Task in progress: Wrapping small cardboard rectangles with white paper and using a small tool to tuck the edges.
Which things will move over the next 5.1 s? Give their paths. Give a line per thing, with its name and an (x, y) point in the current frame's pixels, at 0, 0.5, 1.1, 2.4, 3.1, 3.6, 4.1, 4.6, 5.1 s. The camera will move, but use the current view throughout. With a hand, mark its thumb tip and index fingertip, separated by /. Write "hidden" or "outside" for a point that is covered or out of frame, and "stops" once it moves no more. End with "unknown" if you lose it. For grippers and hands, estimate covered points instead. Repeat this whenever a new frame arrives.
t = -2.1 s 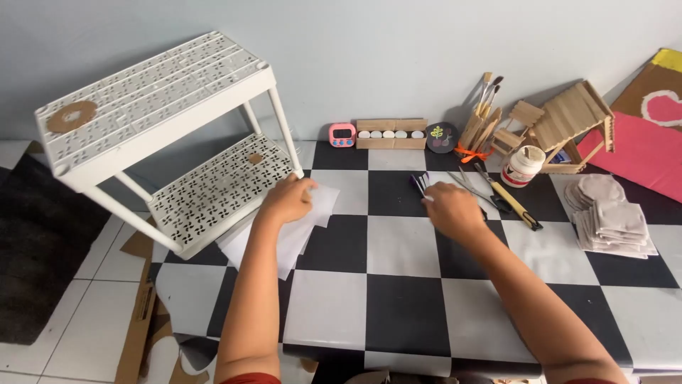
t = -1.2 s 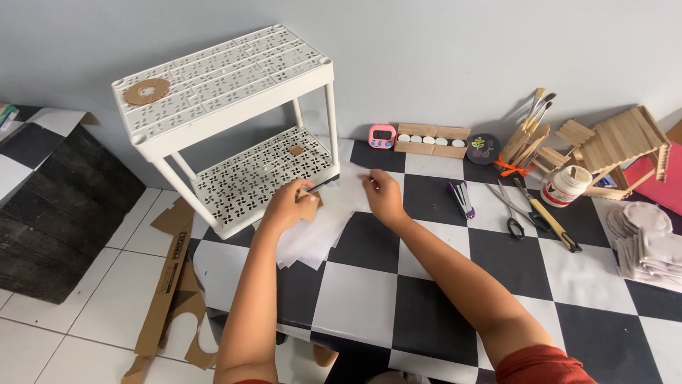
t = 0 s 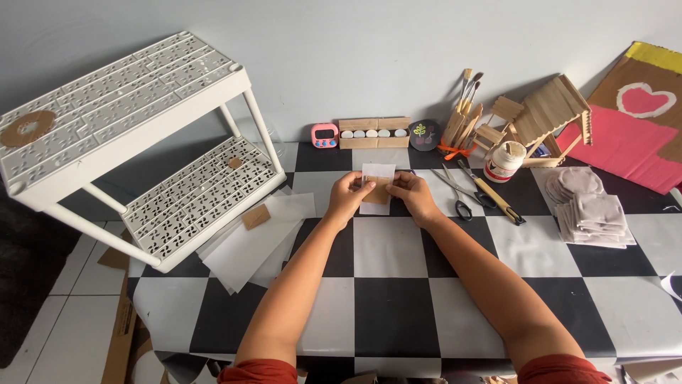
small white paper sheet: (376, 188) (379, 190) (382, 200) (377, 184) (375, 191) (375, 193) (377, 192) (375, 190) (373, 187)
left hand: (374, 183)/(368, 177) (375, 187)/(371, 180) (375, 190)/(374, 182) (376, 197)/(374, 185) (385, 202)/(378, 185) (383, 204)/(377, 186) (387, 200)/(377, 184) (384, 194)/(373, 179) (376, 185)/(367, 176)

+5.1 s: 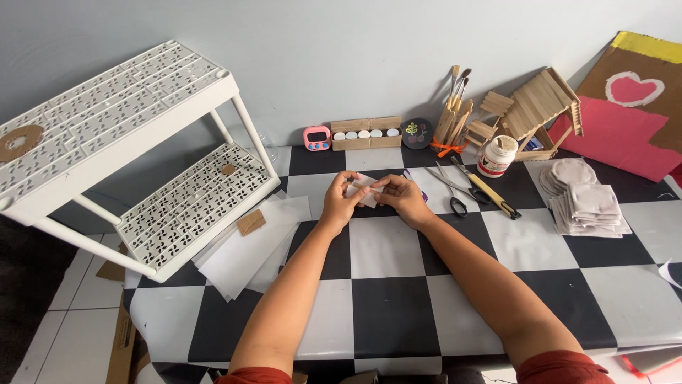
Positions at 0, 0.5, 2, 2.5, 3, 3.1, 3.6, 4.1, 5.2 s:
purple stapler: (416, 185) (416, 185) (397, 182) (378, 187) (377, 188) (377, 189) (376, 189) (376, 188) (372, 196)
small cardboard rectangle: (363, 189) (360, 188) (356, 182) (350, 181) hidden hidden hidden hidden hidden
small white paper sheet: (365, 190) (361, 189) (353, 181) (353, 181) (356, 183) stops
left hand: (368, 188)/(358, 179) (367, 186)/(360, 177) (354, 177)/(346, 170) (356, 178)/(350, 171) (358, 180)/(352, 172) stops
right hand: (371, 198)/(369, 186) (372, 198)/(368, 191) (393, 189)/(405, 180) (376, 190)/(377, 182) (376, 191)/(376, 184) (376, 190)/(376, 184) (375, 191)/(375, 184) (378, 191)/(377, 190) (371, 199)/(374, 192)

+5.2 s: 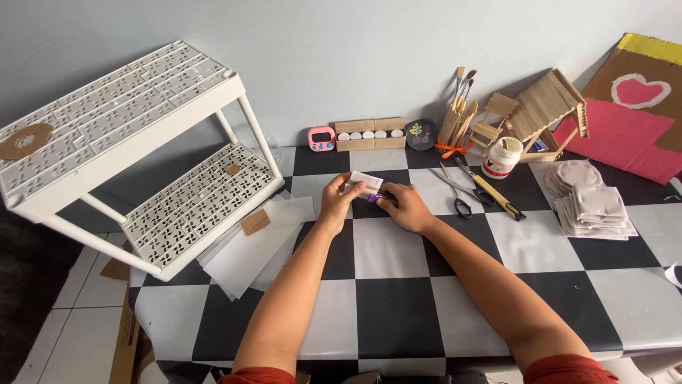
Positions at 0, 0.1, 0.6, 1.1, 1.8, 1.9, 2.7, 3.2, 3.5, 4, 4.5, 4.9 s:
purple stapler: (378, 197) (379, 198) (377, 197) (377, 197) (392, 181) (390, 181) (356, 172) (355, 170) (372, 159) (379, 160) (375, 160) (360, 161)
small cardboard rectangle: hidden hidden hidden hidden hidden hidden (332, 157) (334, 159) (336, 158) (348, 159) (344, 161) (331, 158)
small white paper sheet: (365, 183) (366, 184) (367, 185) (367, 185) (352, 174) (351, 172) (335, 157) (337, 159) (340, 159) (349, 160) (346, 162) (335, 158)
left hand: (366, 183)/(360, 174) (366, 183)/(360, 174) (368, 184)/(362, 175) (369, 185)/(363, 176) (355, 173)/(340, 167) (353, 172)/(343, 165) (337, 160)/(328, 157) (339, 160)/(332, 156) (343, 161)/(336, 157) (356, 166)/(347, 158) (352, 163)/(346, 160) (337, 157)/(332, 153)
right hand: (377, 200)/(380, 193) (376, 200)/(379, 192) (378, 198)/(381, 196) (380, 199)/(384, 198) (384, 185)/(388, 171) (384, 188)/(387, 175) (352, 175)/(355, 171) (353, 173)/(352, 168) (356, 164)/(357, 164) (358, 165)/(361, 172) (357, 167)/(359, 169) (358, 162)/(356, 159)

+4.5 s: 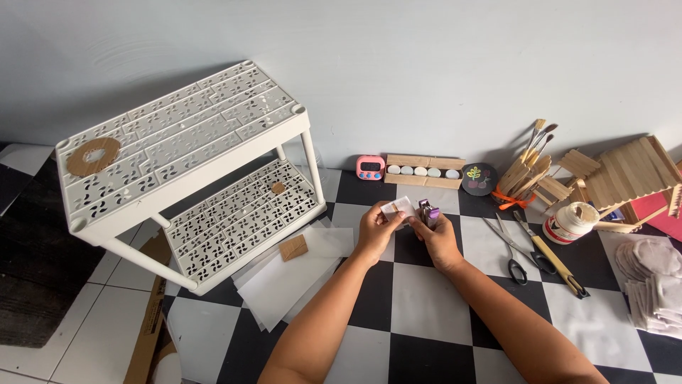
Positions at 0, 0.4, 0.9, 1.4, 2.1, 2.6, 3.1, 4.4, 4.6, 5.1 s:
purple stapler: (428, 212) (412, 211) (404, 216) (408, 216) (409, 218) (404, 221) (406, 222) (422, 211) (423, 218) (423, 218)
small cardboard rectangle: (395, 208) (382, 202) (388, 204) (391, 205) (395, 206) (403, 207) (402, 208) hidden hidden hidden
left hand: (404, 213)/(397, 206) (389, 203)/(383, 196) (397, 206)/(392, 199) (400, 208)/(393, 202) (392, 209)/(388, 197) (398, 211)/(392, 198) (398, 212)/(393, 199) (394, 205)/(384, 189) (401, 206)/(395, 197) (400, 207)/(392, 190)
right hand: (408, 217)/(410, 218) (411, 213)/(408, 206) (402, 217)/(401, 210) (407, 219)/(404, 222) (408, 219)/(407, 224) (400, 222)/(406, 229) (401, 221)/(406, 228) (418, 209)/(414, 200) (408, 212)/(409, 212) (416, 207)/(418, 214)

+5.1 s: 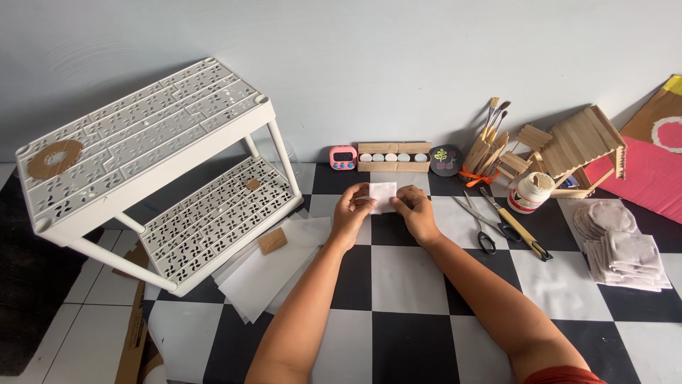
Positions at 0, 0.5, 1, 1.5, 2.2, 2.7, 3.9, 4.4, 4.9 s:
small white paper sheet: (383, 197) (384, 198) (382, 197) (378, 199) (381, 190) (381, 190) (383, 193) (403, 189) (564, 213)
left hand: (377, 201)/(368, 185) (376, 198)/(373, 191) (375, 201)/(371, 189) (368, 196)/(362, 184) (377, 199)/(369, 186) (373, 197)/(368, 186) (372, 195)/(366, 190) (392, 196)/(391, 192) (547, 227)/(563, 217)
right hand: (392, 199)/(395, 206) (394, 197)/(394, 197) (396, 195)/(394, 194) (392, 202)/(391, 201) (392, 196)/(392, 198) (392, 197)/(390, 198) (395, 196)/(395, 191) (417, 190)/(420, 184) (586, 216)/(591, 211)

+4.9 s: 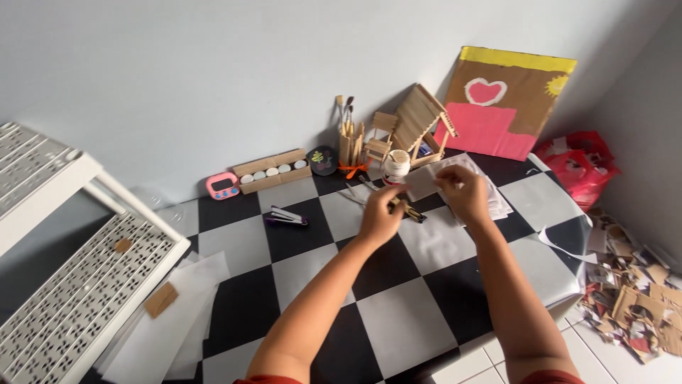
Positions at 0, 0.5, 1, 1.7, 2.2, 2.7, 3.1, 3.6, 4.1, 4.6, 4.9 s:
small white paper sheet: (422, 182) (476, 196) stops
small cardboard rectangle: (161, 300) (161, 300) (161, 300) (161, 300) (158, 301) (152, 289) (234, 231) (261, 219) (261, 219) (259, 218) (264, 221)
small white paper sheet: hidden hidden hidden (210, 269) (210, 269) (239, 243) (277, 214) (285, 219) stops
left hand: (407, 200)/(414, 188) (464, 210)/(466, 192) (469, 217)/(467, 192) (313, 233)/(312, 202) (153, 306)/(153, 292) (149, 300)/(149, 282) (232, 235)/(226, 229) (259, 219)/(251, 207) (260, 219)/(256, 216) (257, 218)/(253, 217) (264, 222)/(258, 219)
right hand: (436, 180)/(437, 175) (497, 197)/(493, 193) (495, 193)/(493, 192) (327, 217)/(312, 199) (205, 279)/(200, 259) (245, 248)/(234, 234) (280, 222)/(275, 213) (283, 213)/(279, 208) (285, 221)/(282, 202) (281, 218)/(281, 217) (276, 222)/(279, 226)

